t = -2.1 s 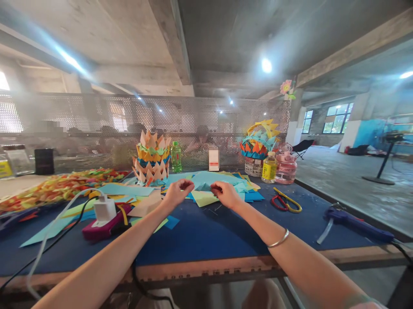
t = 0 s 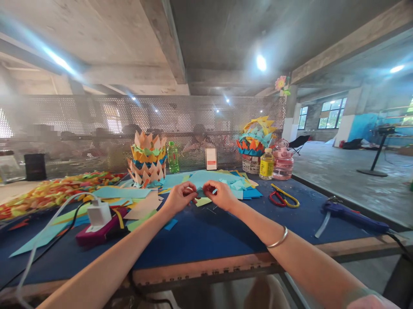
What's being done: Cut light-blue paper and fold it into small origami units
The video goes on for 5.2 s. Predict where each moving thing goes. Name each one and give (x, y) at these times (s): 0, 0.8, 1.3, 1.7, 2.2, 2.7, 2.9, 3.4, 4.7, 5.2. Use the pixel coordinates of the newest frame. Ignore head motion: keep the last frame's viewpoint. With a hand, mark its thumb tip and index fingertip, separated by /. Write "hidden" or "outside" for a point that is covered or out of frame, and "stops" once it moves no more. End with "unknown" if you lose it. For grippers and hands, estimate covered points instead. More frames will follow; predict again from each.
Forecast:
left hand: (200, 194)/(195, 192) (199, 193)/(195, 191) (199, 192)/(195, 191) (200, 191)/(199, 188) (199, 194)/(197, 192) (201, 195)/(200, 194) (201, 195)/(200, 194) (202, 195)/(200, 196) (202, 195)/(201, 199) (202, 193)/(198, 196)

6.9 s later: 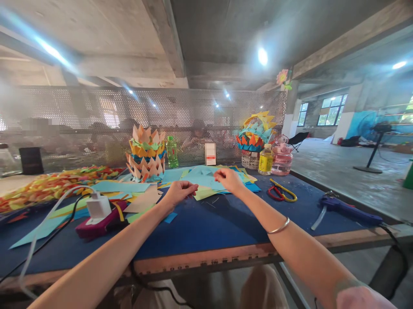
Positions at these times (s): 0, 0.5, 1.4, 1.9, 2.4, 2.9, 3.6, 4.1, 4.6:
light-blue paper sheet: hidden (221, 177) (212, 181) (202, 183) (194, 190) (200, 186) (199, 191) (200, 192) (196, 188)
left hand: (199, 185)/(196, 192) (200, 188)/(197, 194) (201, 188)/(198, 196) (196, 178)/(202, 188) (192, 177)/(202, 183) (194, 181)/(200, 190) (194, 180)/(201, 189) (200, 191)/(200, 188) (195, 187)/(194, 185)
right hand: (216, 175)/(215, 179) (227, 180)/(224, 179) (218, 180)/(217, 182) (204, 184)/(204, 186) (198, 194)/(202, 196) (203, 183)/(207, 186) (198, 193)/(197, 192) (204, 185)/(209, 191) (222, 180)/(215, 178)

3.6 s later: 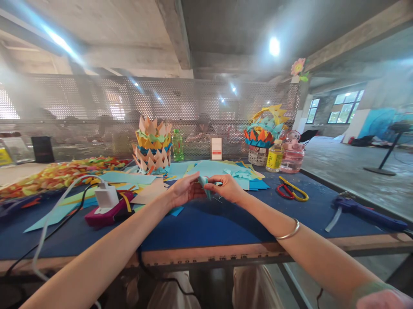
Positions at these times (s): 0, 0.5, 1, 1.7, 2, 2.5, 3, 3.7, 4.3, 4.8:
light-blue paper sheet: (206, 185) (207, 186) (202, 182) (202, 180) (201, 182) (203, 176) (204, 174) (205, 176) stops
left hand: (201, 173)/(208, 182) (207, 184)/(207, 182) (201, 180)/(200, 179) (206, 181)/(206, 180) (204, 178)/(202, 178) (203, 176)/(202, 175) (205, 175)/(206, 172) (205, 176)/(205, 174) stops
right hand: (205, 187)/(204, 186) (211, 179)/(216, 185) (229, 175)/(222, 172) (208, 183)/(213, 187) (214, 181)/(211, 174) (208, 180)/(210, 181) (213, 174)/(218, 178) (212, 174)/(217, 172) (209, 179)/(212, 182) (209, 179)/(213, 182)

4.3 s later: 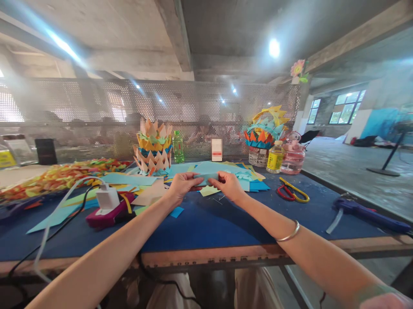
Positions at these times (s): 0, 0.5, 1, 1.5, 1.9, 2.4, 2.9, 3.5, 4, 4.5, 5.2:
light-blue paper sheet: (206, 179) (206, 179) (205, 178) (205, 177) (205, 178) (205, 178) (203, 177) (203, 177) (208, 177) (207, 180) (199, 183)
left hand: (207, 179)/(205, 177) (206, 179)/(205, 177) (209, 184)/(206, 180) (208, 183)/(204, 180) (208, 185)/(204, 181) (207, 183)/(203, 179) (206, 183)/(203, 178) (207, 185)/(202, 180) (206, 184)/(201, 181) (208, 187)/(206, 179) (206, 180)/(204, 181)
right hand: (209, 181)/(213, 184) (209, 180)/(213, 183) (210, 180)/(213, 184) (207, 186)/(209, 180) (208, 186)/(208, 177) (209, 186)/(209, 176) (212, 185)/(212, 172) (209, 184)/(212, 171) (212, 184)/(214, 172) (210, 188)/(211, 175) (278, 186)/(281, 187)

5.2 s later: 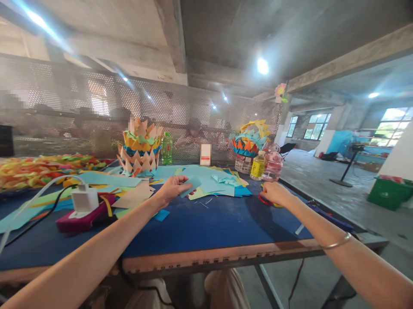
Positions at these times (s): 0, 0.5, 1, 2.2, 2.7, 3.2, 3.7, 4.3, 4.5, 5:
light-blue paper sheet: (188, 187) (188, 185) (181, 177) (183, 180) stops
red and yellow scissors: (268, 197) (256, 182) (194, 186) (196, 192) stops
left hand: (196, 185)/(194, 185) (194, 185)/(194, 184) (188, 178)/(184, 178) (187, 183)/(188, 179) (187, 183)/(189, 178) (188, 182)/(190, 177) (188, 182)/(189, 178) stops
right hand: (260, 193)/(263, 194) (255, 189)/(257, 179) (192, 183)/(197, 184) (196, 188)/(200, 193) (196, 190)/(199, 194) (195, 191)/(202, 194) (196, 191)/(203, 195) (194, 194)/(204, 196) stops

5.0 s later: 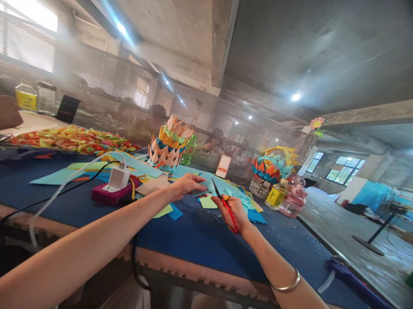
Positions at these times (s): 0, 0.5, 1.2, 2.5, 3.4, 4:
light-blue paper sheet: (203, 186) (203, 187) (204, 189) (202, 182) (210, 189) (213, 189)
red and yellow scissors: (223, 203) (222, 202) (223, 203) (274, 218) (282, 227) (282, 227)
left hand: (211, 190)/(211, 187) (211, 191)/(212, 188) (210, 193)/(214, 188) (206, 185)/(207, 184) (208, 178)/(208, 187) (210, 181)/(212, 190)
right hand: (214, 199)/(223, 210) (212, 202)/(221, 208) (213, 202)/(221, 209) (272, 211)/(278, 212) (214, 191)/(217, 195) (219, 190)/(220, 193)

